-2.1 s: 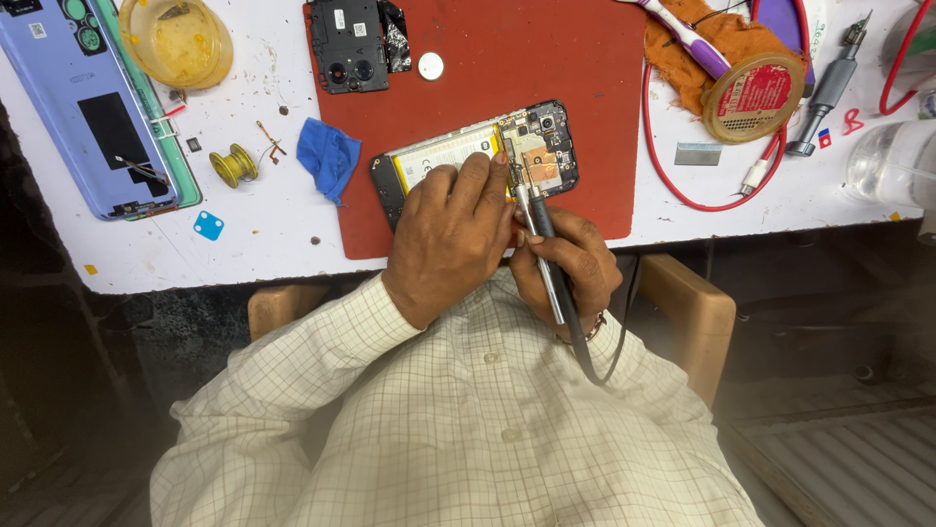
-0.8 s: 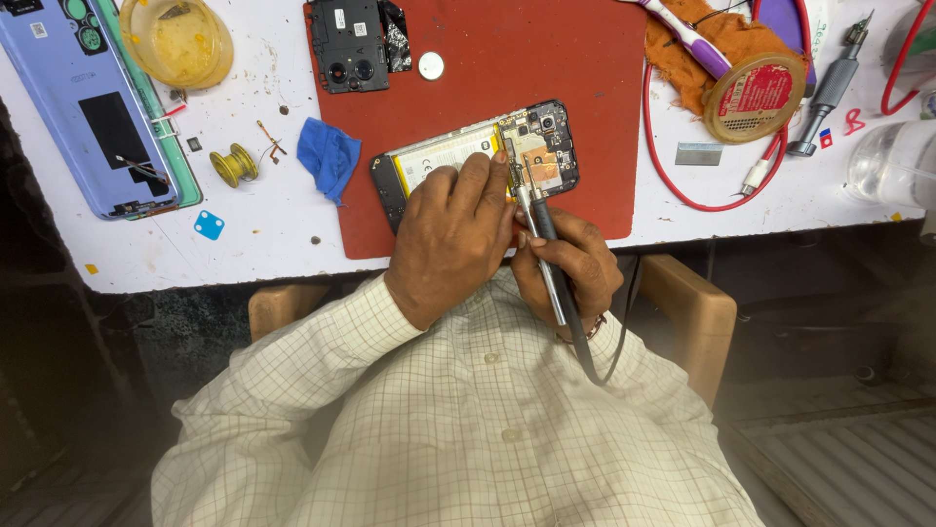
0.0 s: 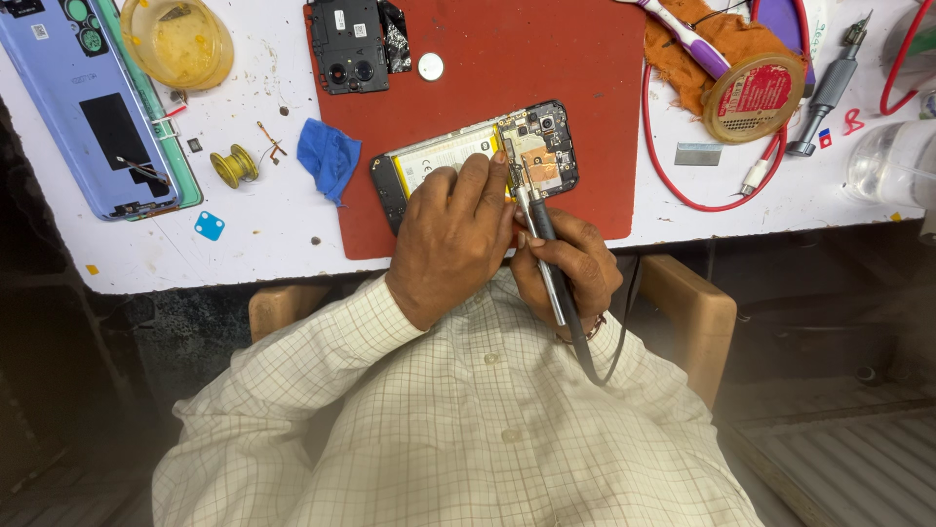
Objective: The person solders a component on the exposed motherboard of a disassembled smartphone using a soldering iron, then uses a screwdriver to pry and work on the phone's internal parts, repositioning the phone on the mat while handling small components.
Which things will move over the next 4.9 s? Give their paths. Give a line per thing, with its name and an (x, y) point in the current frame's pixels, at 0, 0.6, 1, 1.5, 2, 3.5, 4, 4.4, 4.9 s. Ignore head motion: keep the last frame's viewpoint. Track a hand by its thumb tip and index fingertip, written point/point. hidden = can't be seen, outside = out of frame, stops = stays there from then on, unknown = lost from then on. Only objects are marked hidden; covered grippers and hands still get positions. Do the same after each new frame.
black corded soldering iron: (551, 261) (551, 259) (551, 259) (551, 259) (551, 260) (549, 260) (613, 253) (652, 187) (731, 123)
silver precision craft knife: (537, 247) (536, 247) (537, 247) (536, 247) (536, 248) (534, 248) (585, 242) (631, 160) (592, 99)
right hand: (515, 234)/(539, 240) (515, 234)/(539, 239) (513, 235)/(539, 240) (514, 232)/(537, 240) (514, 230)/(535, 240) (512, 233)/(537, 241) (577, 236)/(610, 228) (614, 149)/(637, 147) (757, 173)/(744, 61)

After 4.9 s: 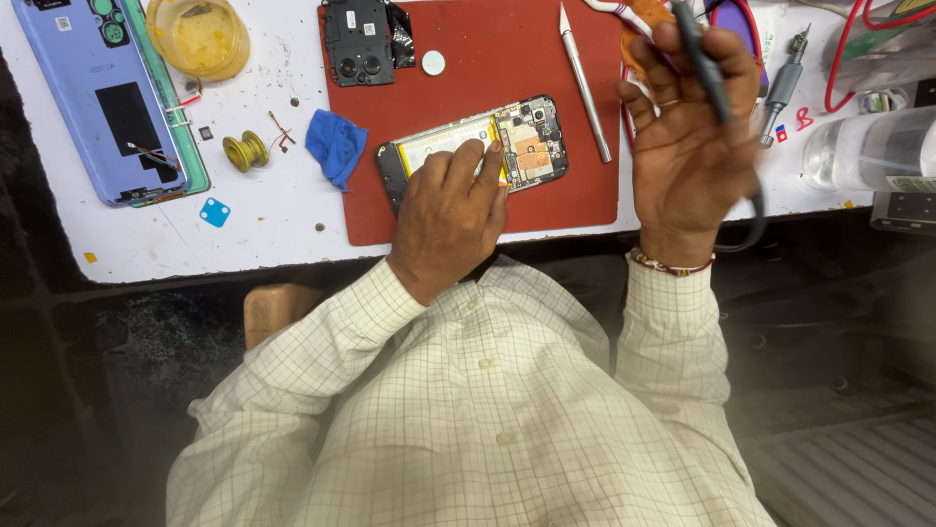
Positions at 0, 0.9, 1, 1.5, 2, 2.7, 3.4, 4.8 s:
black corded soldering iron: (708, 76) (580, 130) stops
silver precision craft knife: (585, 85) (585, 85) (585, 85) (583, 80) (669, 86) (566, 225) (542, 222) (535, 220)
right hand: (730, 135)/(712, 44) (661, 110)/(567, 132) (625, 143)/(560, 166) (593, 92)/(607, 80) (664, 138)/(688, 125) (557, 232)/(561, 212) (529, 224)/(534, 209) (524, 223)/(526, 210)

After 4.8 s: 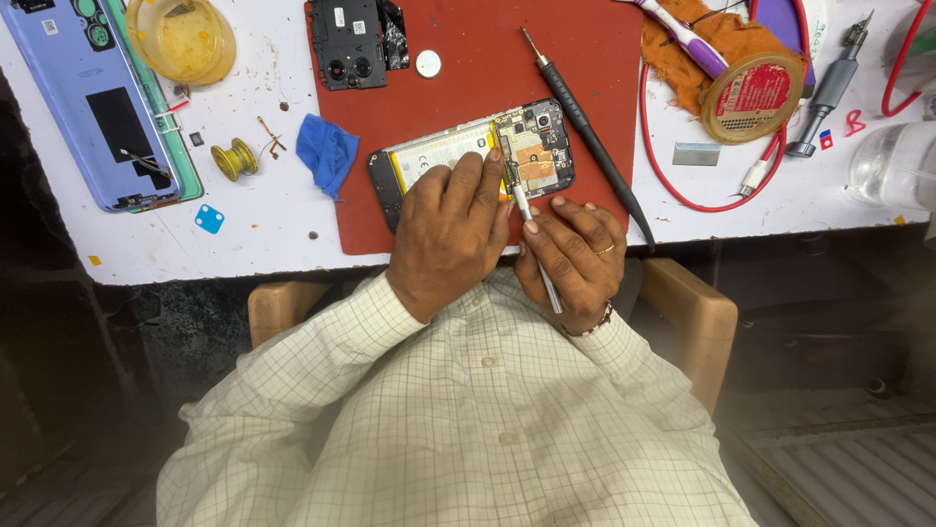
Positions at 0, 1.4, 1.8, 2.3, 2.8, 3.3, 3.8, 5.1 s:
left hand: (505, 207)/(498, 151) (506, 207)/(496, 153) (507, 207)/(496, 152) (507, 207)/(497, 152) (507, 208)/(497, 153) (503, 211)/(495, 156) (536, 299)/(542, 298) (507, 231)/(524, 199)

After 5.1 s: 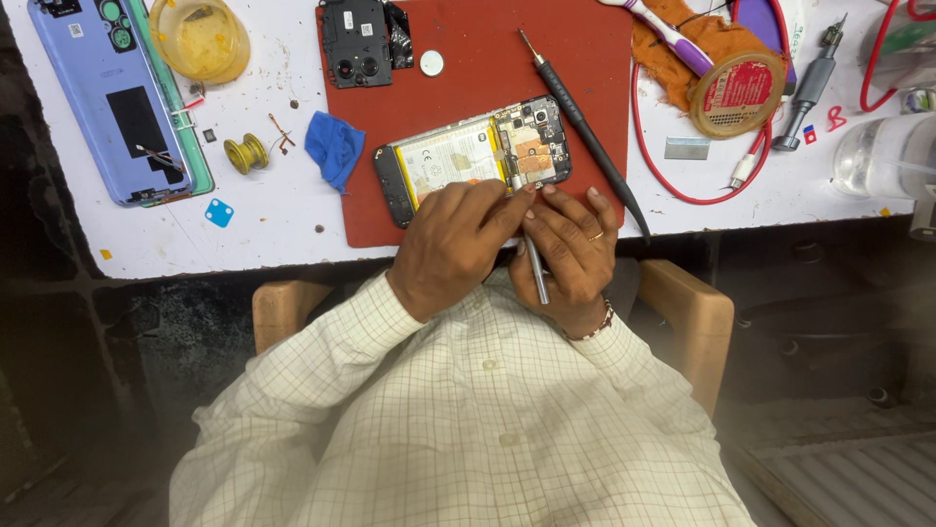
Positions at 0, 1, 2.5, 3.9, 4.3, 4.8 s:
black corded soldering iron: (586, 133) (586, 133) (792, 140) (658, 177) (662, 210) (599, 253)
right hand: (529, 237)/(526, 213) (542, 247)/(533, 235) (868, 168)/(864, 171) (684, 181)/(663, 172) (668, 201)/(661, 194) (569, 223)/(577, 210)

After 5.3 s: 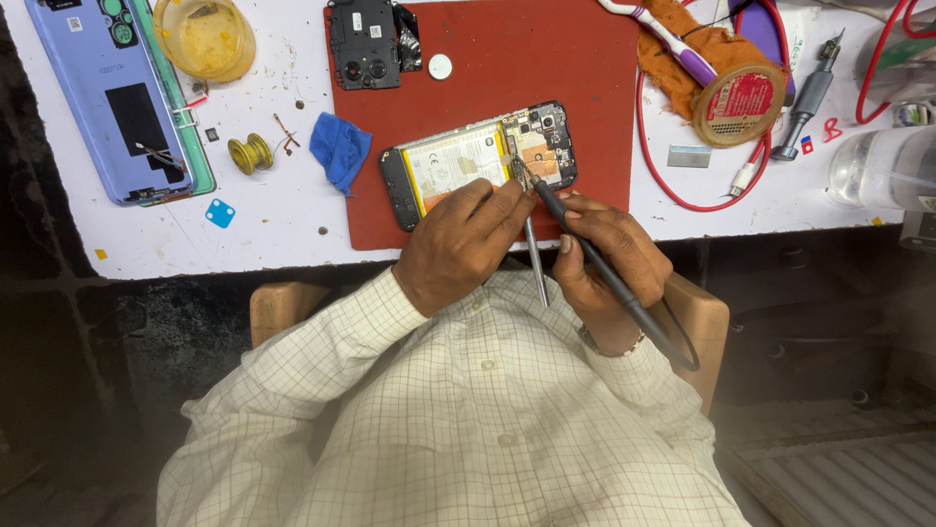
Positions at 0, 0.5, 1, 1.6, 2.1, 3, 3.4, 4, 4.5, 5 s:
black corded soldering iron: (597, 259) (591, 260) (592, 260) (593, 259) (593, 257) (592, 259) (584, 264) (587, 265) (610, 263) (578, 257)
right hand: (566, 225)/(571, 216) (562, 224)/(565, 218) (561, 222)/(567, 215) (564, 224)/(571, 208) (564, 220)/(568, 208) (562, 222)/(567, 210) (553, 228)/(561, 213) (557, 226)/(562, 209) (595, 235)/(596, 217) (525, 255)/(556, 232)

